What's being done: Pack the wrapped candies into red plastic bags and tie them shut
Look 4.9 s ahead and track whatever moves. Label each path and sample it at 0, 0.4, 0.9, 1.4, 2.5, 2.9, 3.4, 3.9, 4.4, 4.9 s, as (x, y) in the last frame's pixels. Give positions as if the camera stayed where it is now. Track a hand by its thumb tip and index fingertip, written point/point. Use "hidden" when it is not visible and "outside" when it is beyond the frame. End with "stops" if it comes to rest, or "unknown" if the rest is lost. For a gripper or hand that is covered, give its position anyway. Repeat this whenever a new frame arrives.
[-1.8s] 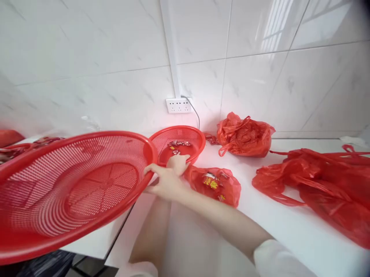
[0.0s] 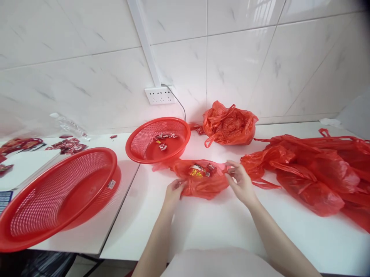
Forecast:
red plastic bag: (201, 178) (208, 171) (208, 170) (195, 153) (197, 167) (192, 169) (203, 169) (202, 182) (197, 176) (196, 168)
left hand: (188, 181)/(186, 180) (175, 173)/(175, 173) (195, 171)/(189, 163) (177, 144)/(183, 143) (172, 161)/(179, 159) (183, 166)/(187, 160) (187, 166)/(189, 166) (187, 166)/(187, 163) (193, 171)/(190, 160) (173, 163)/(177, 158)
right hand: (227, 174)/(227, 162) (245, 163)/(251, 155) (227, 169)/(223, 164) (218, 150)/(219, 153) (219, 146)/(219, 144) (200, 166)/(194, 150) (202, 153)/(202, 157) (196, 171)/(188, 152) (196, 171)/(188, 161) (225, 155)/(218, 154)

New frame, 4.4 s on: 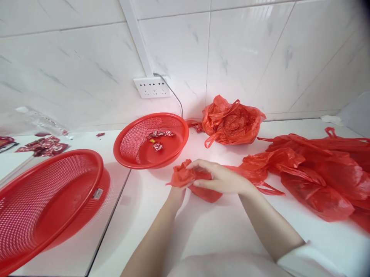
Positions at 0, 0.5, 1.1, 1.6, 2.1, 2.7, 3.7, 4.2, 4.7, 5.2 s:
red plastic bag: (199, 186) (197, 175) (198, 189) (196, 196) (192, 198) (189, 188) (192, 205) (197, 197) (189, 207) (198, 190)
left hand: (194, 179)/(190, 165) (171, 170)/(175, 163) (166, 166)/(170, 170) (159, 169)/(162, 174) (157, 168)/(158, 175) (152, 171)/(159, 183) unknown
right hand: (199, 182)/(189, 170) (230, 159)/(221, 157) (220, 146)/(218, 143) (214, 183)/(200, 173) (201, 180)/(195, 190) unknown

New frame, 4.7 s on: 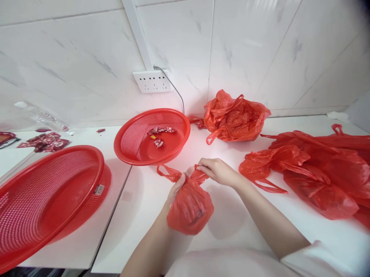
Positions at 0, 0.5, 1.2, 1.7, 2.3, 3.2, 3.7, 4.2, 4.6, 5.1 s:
red plastic bag: (190, 204) (200, 187) (201, 185) (202, 196) (199, 187) (200, 194) (191, 188) (197, 185) (199, 185) (202, 164)
left hand: (183, 175)/(193, 170) (189, 168)/(200, 161) (195, 175)/(195, 176) (192, 173)/(198, 177) (194, 171)/(193, 170) (201, 193)/(195, 190) (186, 177)/(186, 181) (197, 183)/(200, 179) (195, 180)/(199, 171) (184, 171)/(194, 181)
right hand: (198, 168)/(200, 173) (209, 158)/(214, 165) (207, 162)/(200, 159) (205, 166)/(203, 169) (197, 188)/(196, 177) (204, 191)/(186, 169) (198, 179)/(187, 162) (213, 169)/(205, 167) (206, 172)/(200, 170) (217, 151)/(218, 153)

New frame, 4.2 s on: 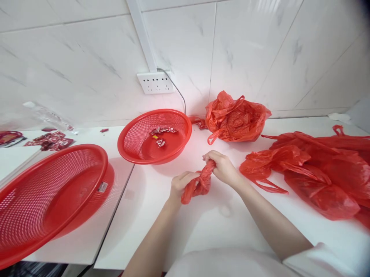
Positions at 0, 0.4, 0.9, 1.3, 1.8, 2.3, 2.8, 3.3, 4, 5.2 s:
red plastic bag: (198, 184) (200, 184) (203, 163) (202, 169) (217, 158) (341, 161) hidden hidden hidden hidden
red plastic bag: (259, 165) (259, 165) (259, 165) (259, 165) (259, 165) (259, 165) (259, 165) (259, 165) (244, 163) (211, 166)
left hand: (199, 182)/(201, 177) (196, 179)/(200, 170) (186, 169)/(196, 180) (187, 164)/(194, 168) (188, 162)/(192, 166) (196, 168)/(195, 170) (195, 169)/(195, 173) (195, 170)/(196, 174) (204, 177)/(201, 167) (190, 172)/(188, 173)
right hand: (214, 168)/(207, 166) (207, 171)/(202, 169) (219, 151)/(219, 152) (222, 156)/(215, 151) (226, 166)/(216, 157) (330, 155)/(328, 150) (238, 124)/(230, 121) (220, 123)/(228, 107) (241, 152)/(239, 149) (204, 172)/(201, 175)

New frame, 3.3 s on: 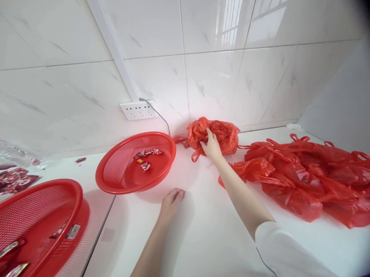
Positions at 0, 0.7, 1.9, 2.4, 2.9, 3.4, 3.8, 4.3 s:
red plastic bag: (246, 170) (219, 177) (195, 185) (192, 194) (186, 189) (179, 201) (190, 202) (186, 201)
left hand: (183, 191)/(185, 195) (192, 197)/(190, 187) (177, 194)/(175, 196) (203, 228)/(217, 221) (174, 195)/(169, 189) (183, 202)/(188, 197) (176, 207)/(174, 205) (180, 212)/(175, 202)
right hand: (202, 141)/(207, 127) (223, 166)/(221, 164) (192, 193)/(190, 195) (196, 192)/(192, 192) (201, 188)/(196, 186) (196, 203)/(194, 205) unknown

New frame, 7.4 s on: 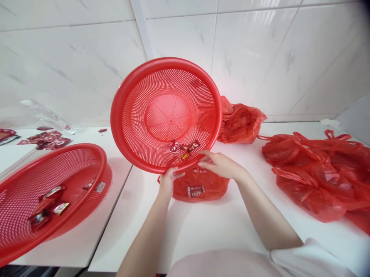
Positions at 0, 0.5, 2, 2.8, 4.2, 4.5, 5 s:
red plastic colander basket: (166, 115) (186, 118) (184, 121) (188, 122) (183, 122) (182, 121) (167, 123)
yellow and red wrapped candy: (185, 156) (194, 164) (209, 188) stops
dark red wrapped candy: (194, 145) (204, 160) (193, 154) (200, 179) stops
red and white patterned candy packet: (176, 147) (186, 149) (186, 150) (188, 152) (207, 156) (207, 153) (189, 174)
left hand: (177, 166)/(176, 160) (182, 167)/(180, 163) (183, 167)/(184, 163) (185, 168)/(185, 165) (182, 168)/(183, 164) (180, 167)/(181, 164) (166, 163)/(163, 160)
right hand: (200, 163)/(196, 154) (209, 163)/(197, 154) (199, 165)/(199, 168) (202, 163)/(194, 162) (202, 148)/(193, 157) (204, 147)/(195, 156) (203, 167)/(196, 160)

